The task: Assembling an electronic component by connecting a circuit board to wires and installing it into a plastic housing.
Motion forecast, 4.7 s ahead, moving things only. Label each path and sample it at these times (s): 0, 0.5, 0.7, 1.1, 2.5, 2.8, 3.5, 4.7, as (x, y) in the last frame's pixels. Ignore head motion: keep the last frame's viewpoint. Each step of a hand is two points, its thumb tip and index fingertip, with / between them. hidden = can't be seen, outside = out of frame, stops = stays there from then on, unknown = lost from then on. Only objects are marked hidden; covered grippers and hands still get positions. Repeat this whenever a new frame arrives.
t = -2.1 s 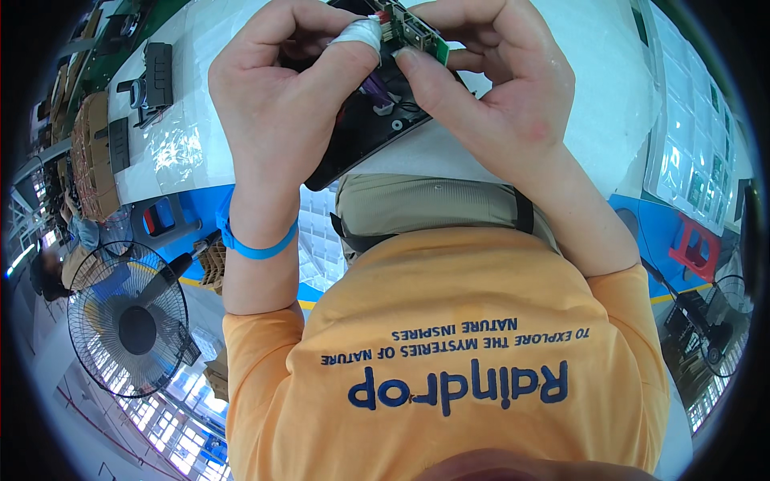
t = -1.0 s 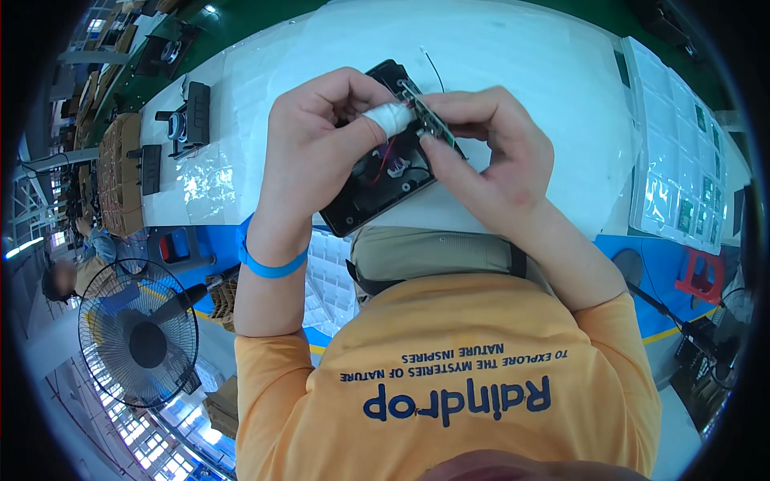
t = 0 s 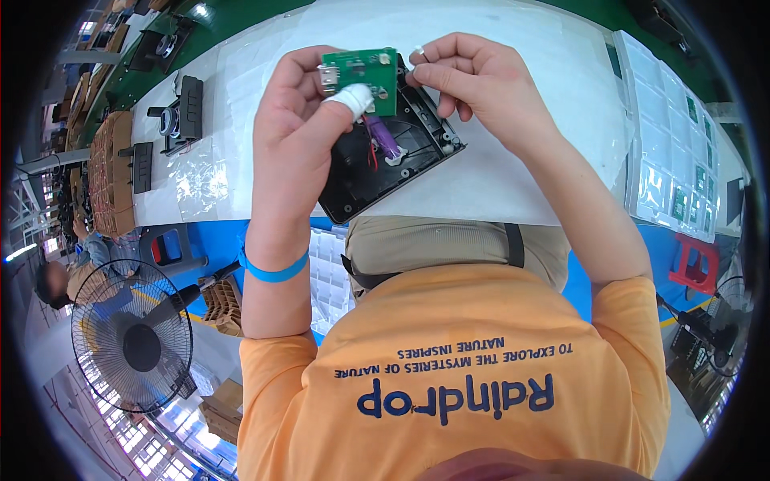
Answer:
green circuit board: (360, 81) (366, 74) (371, 60) (394, 64) (405, 104) (416, 116) (441, 112) (440, 117)
left hand: (352, 95)/(351, 60) (365, 92)/(359, 42) (369, 85)/(364, 34) (380, 102)/(388, 53) (398, 130)/(421, 90) (397, 139)/(432, 100) (421, 134)/(436, 99) (428, 138)/(444, 112)
right hand: (420, 72)/(415, 60) (436, 77)/(430, 68) (442, 75)/(431, 67) (443, 90)/(437, 79) (443, 115)/(451, 106) (443, 123)/(452, 117) (464, 118)/(478, 119) (473, 119)/(481, 116)

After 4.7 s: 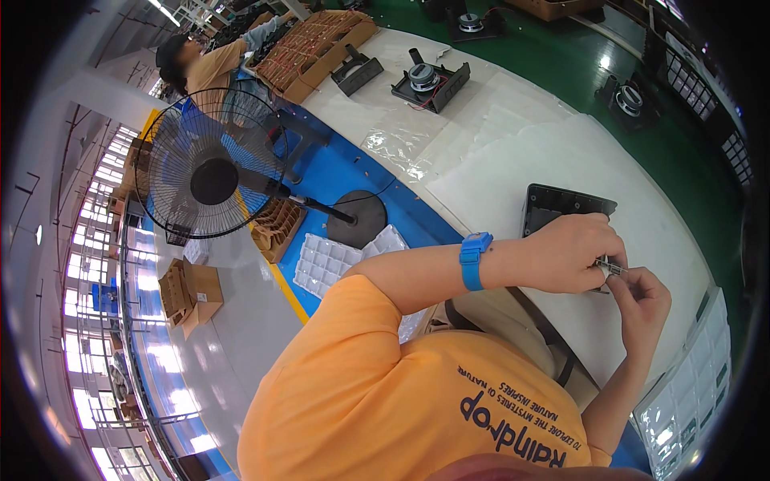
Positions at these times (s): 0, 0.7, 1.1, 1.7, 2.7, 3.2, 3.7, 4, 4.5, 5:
green circuit board: (610, 266) (615, 252) (612, 254) (619, 215) (626, 221) (617, 221) (604, 218) (613, 224) (607, 250) (616, 261)
black speaker panel with wires: (628, 102) (628, 102) (628, 102) (628, 102) (628, 102) (628, 102) (628, 102) (628, 102) (642, 119) (665, 145)
left hand: (595, 271)/(614, 265) (609, 262)/(615, 253) (603, 261)/(609, 250) (617, 231)/(628, 214) (615, 251)/(659, 203) (602, 210)/(613, 170) (602, 213)/(614, 207) (601, 225)/(610, 210) (590, 244)/(608, 223) (608, 255)/(613, 247)
right hand: (615, 281)/(619, 283) (614, 275)/(620, 280) (615, 266)/(624, 261) (620, 248)/(620, 236) (633, 239)/(633, 229) (638, 230)/(631, 230) (603, 253)/(615, 223) (598, 265)/(609, 231) (635, 106)/(647, 102) (675, 172)/(676, 164)

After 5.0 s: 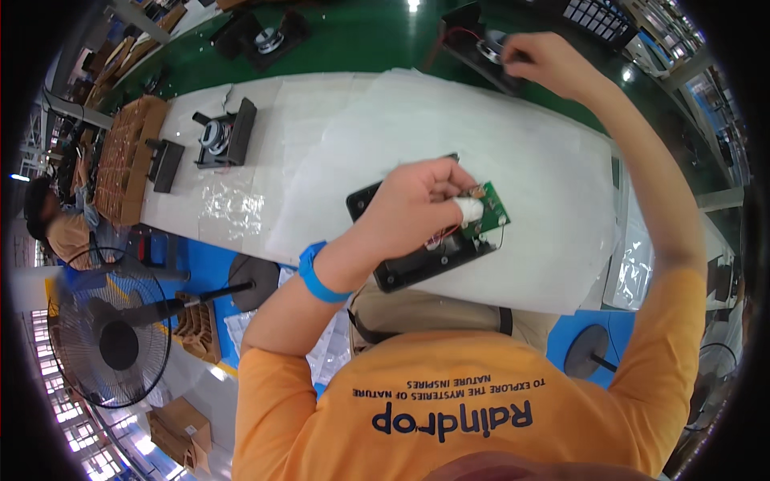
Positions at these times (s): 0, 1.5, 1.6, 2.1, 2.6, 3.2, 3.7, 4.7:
green circuit board: (484, 208) (467, 195) (465, 194) (460, 204) (465, 203) (476, 212) stops
black speaker panel with wires: (487, 48) (549, 193) stops
left hand: (470, 210)/(472, 196) (448, 221)/(463, 169) (448, 221)/(461, 169) (444, 231)/(474, 172) (456, 240)/(478, 174) (476, 250)/(487, 179) (482, 249)/(486, 178) (474, 241)/(484, 178)
right hand: (509, 70)/(507, 61) (514, 247)/(510, 239) (512, 243)/(513, 236) (494, 225)/(493, 215) (484, 222)/(490, 215) (486, 215)/(486, 213) (487, 213)/(488, 215) (477, 212)/(474, 213)

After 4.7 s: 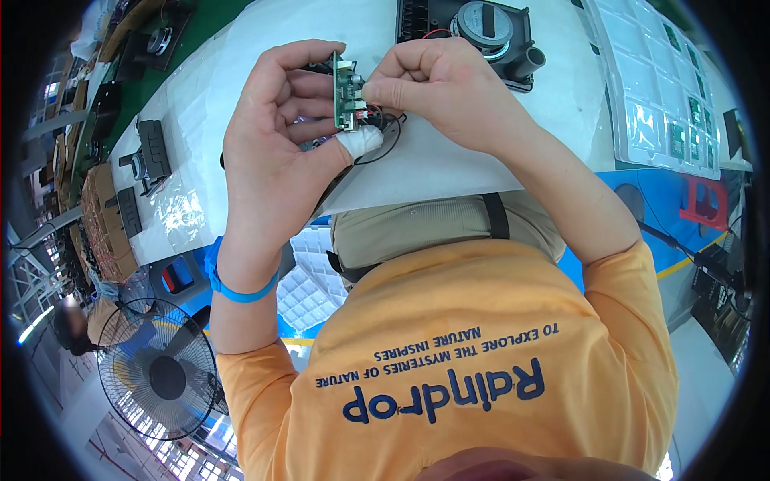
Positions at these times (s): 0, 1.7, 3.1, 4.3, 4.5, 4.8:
green circuit board: (344, 91) (301, 119) hidden hidden hidden hidden
black plastic housing with purple battery: (315, 135) (317, 138) outside outside stops
black speaker panel with wires: (479, 32) (418, 37) outside hidden hidden hidden
black speaker panel with wires: (160, 41) (160, 41) (160, 41) (225, 24) (290, 121) (320, 121)
left hand: (367, 131)/(336, 50) (279, 160)/(282, 98) outside (200, 54)/(217, 10) (259, 151)/(275, 96) (299, 154)/(314, 102)
right hand: (370, 92)/(375, 96) (483, 48)/(477, 31) unknown

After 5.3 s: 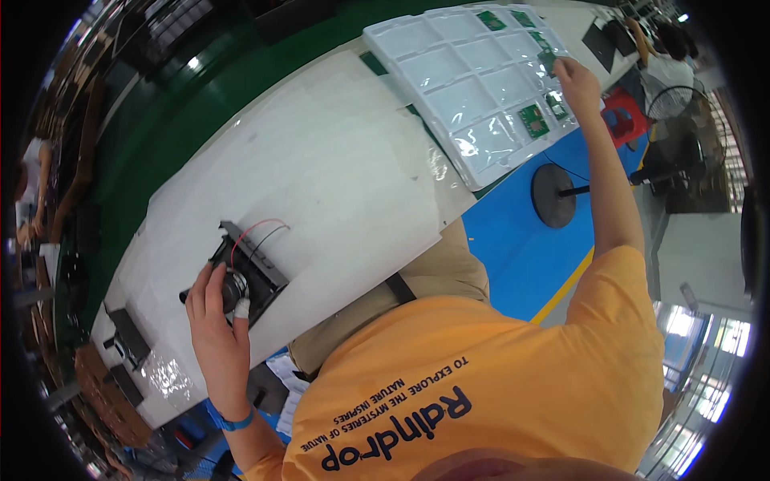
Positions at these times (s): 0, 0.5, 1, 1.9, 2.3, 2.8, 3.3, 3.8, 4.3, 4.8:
black speaker panel with wires: (238, 283) (242, 297) (253, 303) (235, 326) stops
green circuit board: (550, 63) (295, 237) (286, 256) (259, 238) (253, 242) (244, 260) (249, 277) (252, 285) (244, 263) (242, 251)
left hand: (232, 316)/(221, 267) (244, 320)/(229, 278) (247, 301)/(233, 261) (255, 293)/(243, 276) (251, 290)/(236, 278) (232, 291)/(239, 273) (237, 287)/(244, 273) (240, 291)/(246, 279) (242, 278)/(251, 263) (177, 316)/(168, 301)
right hand: (554, 61)/(555, 59) (365, 160)/(354, 162) (329, 204)/(320, 203) (300, 227)/(291, 225) (288, 249)/(284, 244) (285, 277)/(281, 262) (287, 276)/(278, 267) (292, 280)/(281, 269) (296, 258)/(294, 244) (295, 222)/(283, 213)

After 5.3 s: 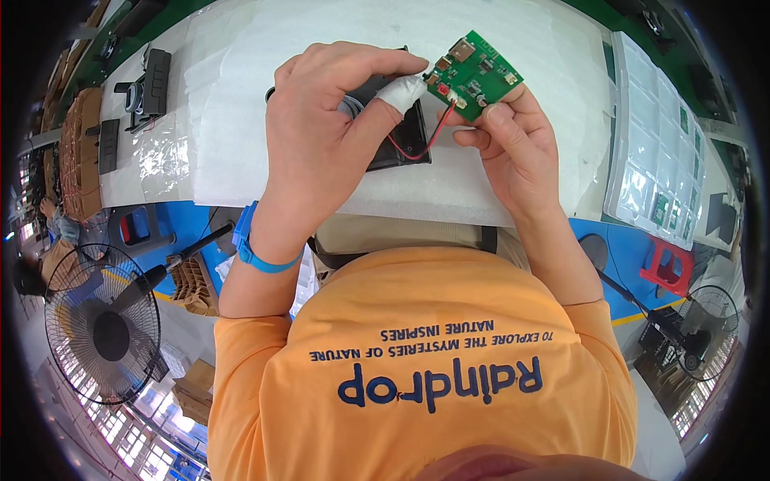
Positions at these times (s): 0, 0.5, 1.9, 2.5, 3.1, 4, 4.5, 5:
green circuit board: (473, 76) (451, 69) (462, 78) (503, 85) (490, 87) (470, 98) (468, 99) (454, 94)
left hand: (378, 100)/(406, 68) (421, 103)/(476, 22) (415, 96)/(419, 75) (385, 76)/(384, 58) (419, 105)/(425, 89) (409, 108)/(423, 94) (409, 106)/(421, 91) (400, 105)/(410, 87)
right hand: (496, 104)/(476, 79) (476, 89)/(453, 57) (477, 111)/(470, 68) (513, 89)/(470, 37) (528, 80)/(463, 28) (459, 124)/(456, 42) (451, 125)/(456, 45) (450, 107)/(449, 78)

